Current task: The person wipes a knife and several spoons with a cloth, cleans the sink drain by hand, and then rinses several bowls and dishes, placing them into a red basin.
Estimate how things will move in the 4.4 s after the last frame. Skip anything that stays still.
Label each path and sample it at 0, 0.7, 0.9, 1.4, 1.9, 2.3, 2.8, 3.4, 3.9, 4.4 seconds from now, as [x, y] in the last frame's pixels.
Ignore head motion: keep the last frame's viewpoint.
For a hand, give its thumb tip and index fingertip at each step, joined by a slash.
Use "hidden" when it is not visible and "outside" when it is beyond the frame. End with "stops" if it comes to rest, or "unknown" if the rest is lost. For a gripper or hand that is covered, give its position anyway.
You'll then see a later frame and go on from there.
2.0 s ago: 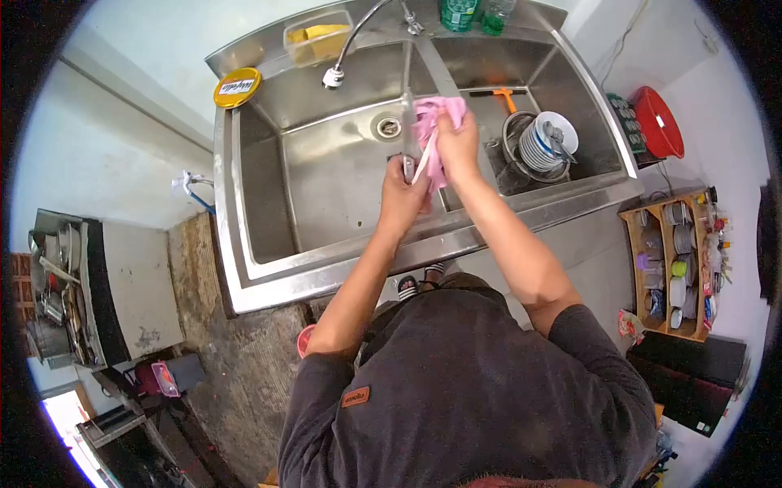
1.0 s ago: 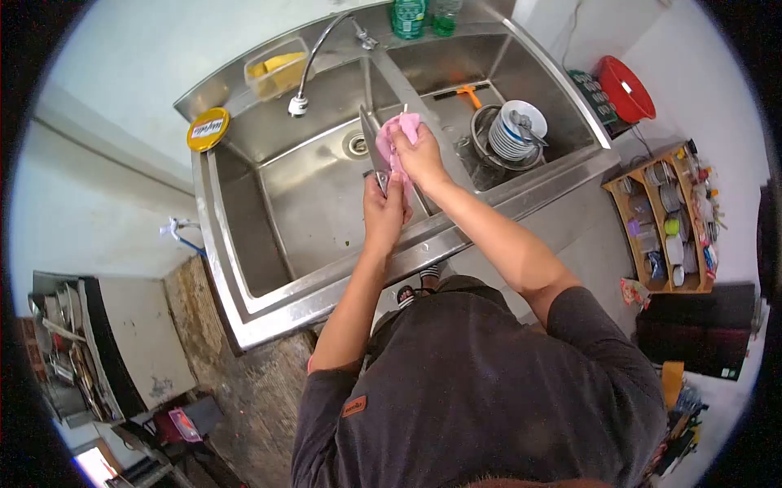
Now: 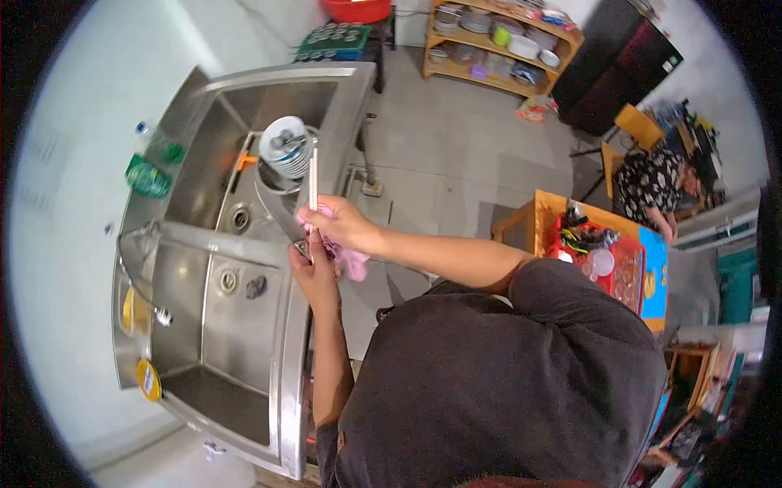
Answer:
steel kitchen knife: [283, 220] [471, 154] [497, 154] [497, 151] [493, 148] [478, 155] [485, 143] [465, 137] [443, 162] [458, 141]
pink cloth: [341, 246] [488, 189] [516, 192] [514, 184] [509, 180] [497, 186] [504, 177] [485, 157] [445, 138] [446, 134]
pale chopsticks: [314, 195] [496, 157] [534, 163] [598, 210] hidden hidden hidden hidden hidden hidden
left hand: [313, 234]/[316, 240] [488, 181]/[481, 185] [510, 181]/[501, 185] [508, 175]/[501, 179] [503, 172]/[497, 176] [492, 180]/[485, 182] [499, 168]/[490, 171] [482, 160]/[474, 165] [444, 163]/[446, 169] [447, 150]/[464, 171]
right hand: [302, 214]/[303, 222] [494, 151]/[484, 160] [535, 155]/[524, 160] [602, 221]/[601, 224] [601, 222]/[602, 222] [592, 226]/[595, 222] [591, 221]/[596, 213] [488, 156]/[480, 148] [455, 151]/[448, 127] [464, 133]/[443, 137]

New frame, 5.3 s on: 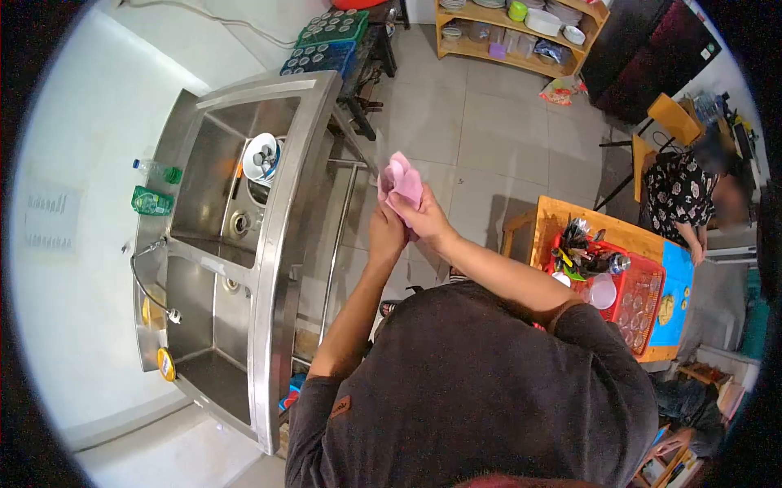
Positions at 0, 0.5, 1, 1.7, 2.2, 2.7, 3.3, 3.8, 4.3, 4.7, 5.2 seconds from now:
steel kitchen knife: [410, 185] [426, 186] [454, 206] [462, 170] [516, 202] [621, 243] [609, 241] [603, 236] hidden hidden hidden
pink cloth: [400, 183] [438, 182] [471, 199] [520, 250] [527, 271] [623, 287] [624, 282] [612, 285] [598, 270] [631, 250] [328, 259]
left hand: [381, 195]/[401, 212] [392, 192]/[398, 203] [440, 184]/[439, 191] [448, 148]/[447, 154] [505, 182]/[501, 190] [513, 216]/[513, 222] [449, 224]/[453, 230] [435, 236]/[439, 241] [410, 239]/[415, 241] [366, 250]/[373, 251] [293, 266]/[318, 237]
right hand: [393, 195]/[402, 188] [434, 181]/[441, 179] [465, 203]/[472, 201] [529, 254]/[527, 250] [536, 242]/[530, 241] [634, 274]/[639, 264] [609, 250]/[612, 248] [594, 251]/[597, 251] [599, 246]/[605, 242] [622, 225]/[631, 220] [313, 233]/[325, 220]

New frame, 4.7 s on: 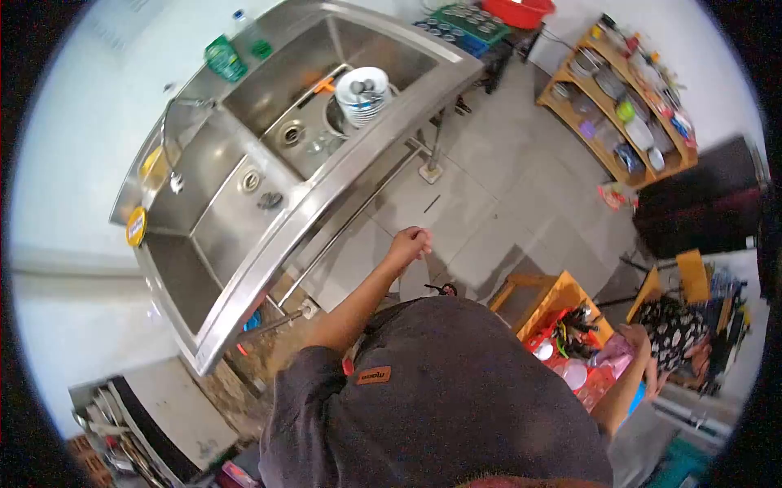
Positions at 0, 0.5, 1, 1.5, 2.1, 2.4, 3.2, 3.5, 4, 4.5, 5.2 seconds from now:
pink cloth: [615, 354] [430, 224] [279, 223] [359, 135] [425, 61] [418, 64] hidden hidden hidden hidden hidden
left hand: [428, 232]/[430, 236] [403, 211]/[419, 197] [265, 223]/[293, 213] [224, 246]/[239, 241] [190, 260]/[202, 258] [181, 293]/[189, 288] [189, 299]/[187, 301] stops
right hand: [619, 330]/[627, 331] [444, 193]/[448, 187] [277, 222]/[283, 204] [365, 121]/[378, 113] [427, 73]/[434, 59] [414, 63]/[430, 48] [223, 168]/[227, 167] [250, 173]/[253, 167] [246, 176]/[245, 169] [241, 183]/[241, 178] [243, 189]/[246, 185]

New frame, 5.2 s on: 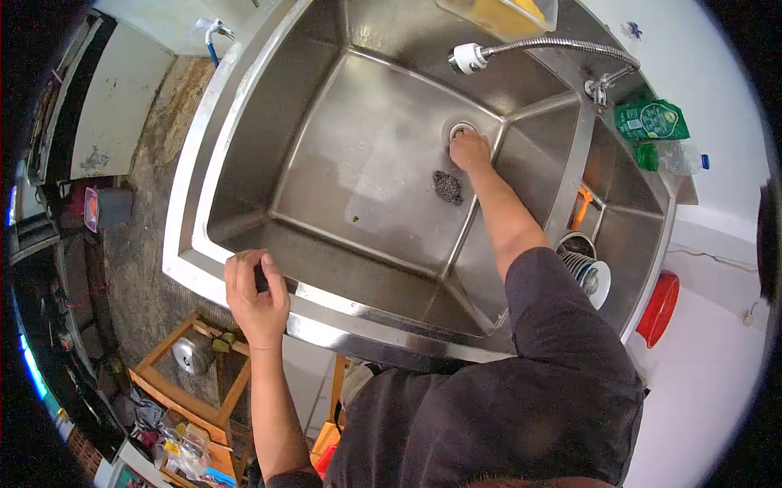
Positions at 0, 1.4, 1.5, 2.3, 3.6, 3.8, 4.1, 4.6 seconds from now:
clump of food scraps: hidden hidden hidden hidden [463, 137] [474, 138] [492, 141] [432, 191]
left hand: [265, 258]/[263, 257] [259, 261]/[257, 262] [260, 260]/[257, 262] [262, 260]/[257, 261] [262, 256]/[259, 259] [261, 255]/[259, 260] [258, 265]/[256, 269] [191, 361]/[192, 358]
right hand: [456, 141]/[459, 139] [449, 130]/[457, 134] [449, 130]/[457, 133] [449, 130]/[456, 135] [453, 122]/[464, 132] [490, 106]/[485, 126] [497, 111]/[491, 128] [425, 145]/[429, 168]

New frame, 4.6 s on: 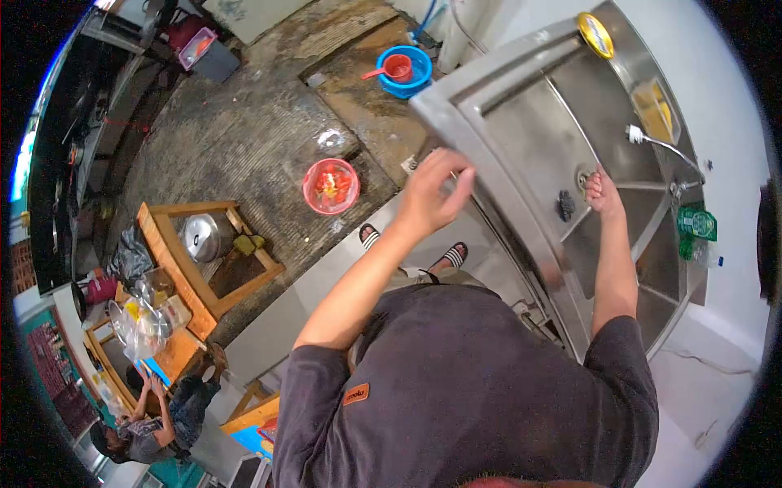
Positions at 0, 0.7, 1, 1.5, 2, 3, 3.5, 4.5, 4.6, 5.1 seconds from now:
clump of food scraps: [595, 189] [535, 23] outside [365, 81] [296, 160] hidden hidden hidden hidden hidden
left hand: [462, 168]/[462, 167] [271, 266]/[275, 269] [274, 266]/[279, 271] [268, 241]/[274, 246] [300, 311]/[307, 316] [270, 248]/[275, 256] [311, 258]/[311, 268] [340, 256]/[342, 264] [336, 262]/[337, 270] [319, 247]/[321, 255]
right hand: [599, 163]/[599, 176] outside/[530, 5] outside [325, 35]/[344, 39] [285, 157]/[305, 162] [382, 82]/[381, 79] [613, 190]/[612, 190] [576, 188]/[579, 188] [577, 180]/[575, 183] [505, 89]/[505, 86]

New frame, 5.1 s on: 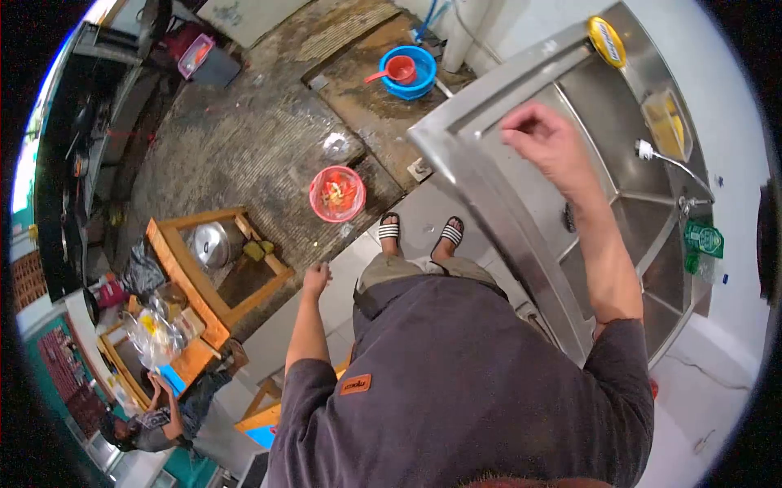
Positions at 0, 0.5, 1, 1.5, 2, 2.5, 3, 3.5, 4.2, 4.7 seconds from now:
steel wool scourer: [569, 218] [569, 218] [569, 218] [569, 218] [569, 218] [569, 217] [570, 216] [506, 198] [512, 232] [551, 220]
flexible faucet spout with white head: [644, 149] [644, 149] [644, 149] [644, 149] [636, 168] [633, 182] [640, 216] [645, 220] [643, 213] [644, 212]
left hand: [326, 263]/[328, 270] [302, 267]/[304, 273] [273, 144]/[283, 147] [645, 136]/[636, 128] [648, 154]/[643, 163] [638, 170]/[635, 175] [644, 206]/[638, 209] [647, 226]/[641, 214] [644, 221]/[643, 207] [646, 218]/[645, 205]
right hand: [505, 133]/[505, 127] [292, 175]/[289, 171] [652, 164]/[643, 159] [688, 213]/[682, 208] [686, 214]/[690, 219] [625, 175]/[624, 171] [593, 183]/[593, 183] [525, 204]/[524, 193] [535, 233]/[532, 222] [570, 207]/[569, 203]

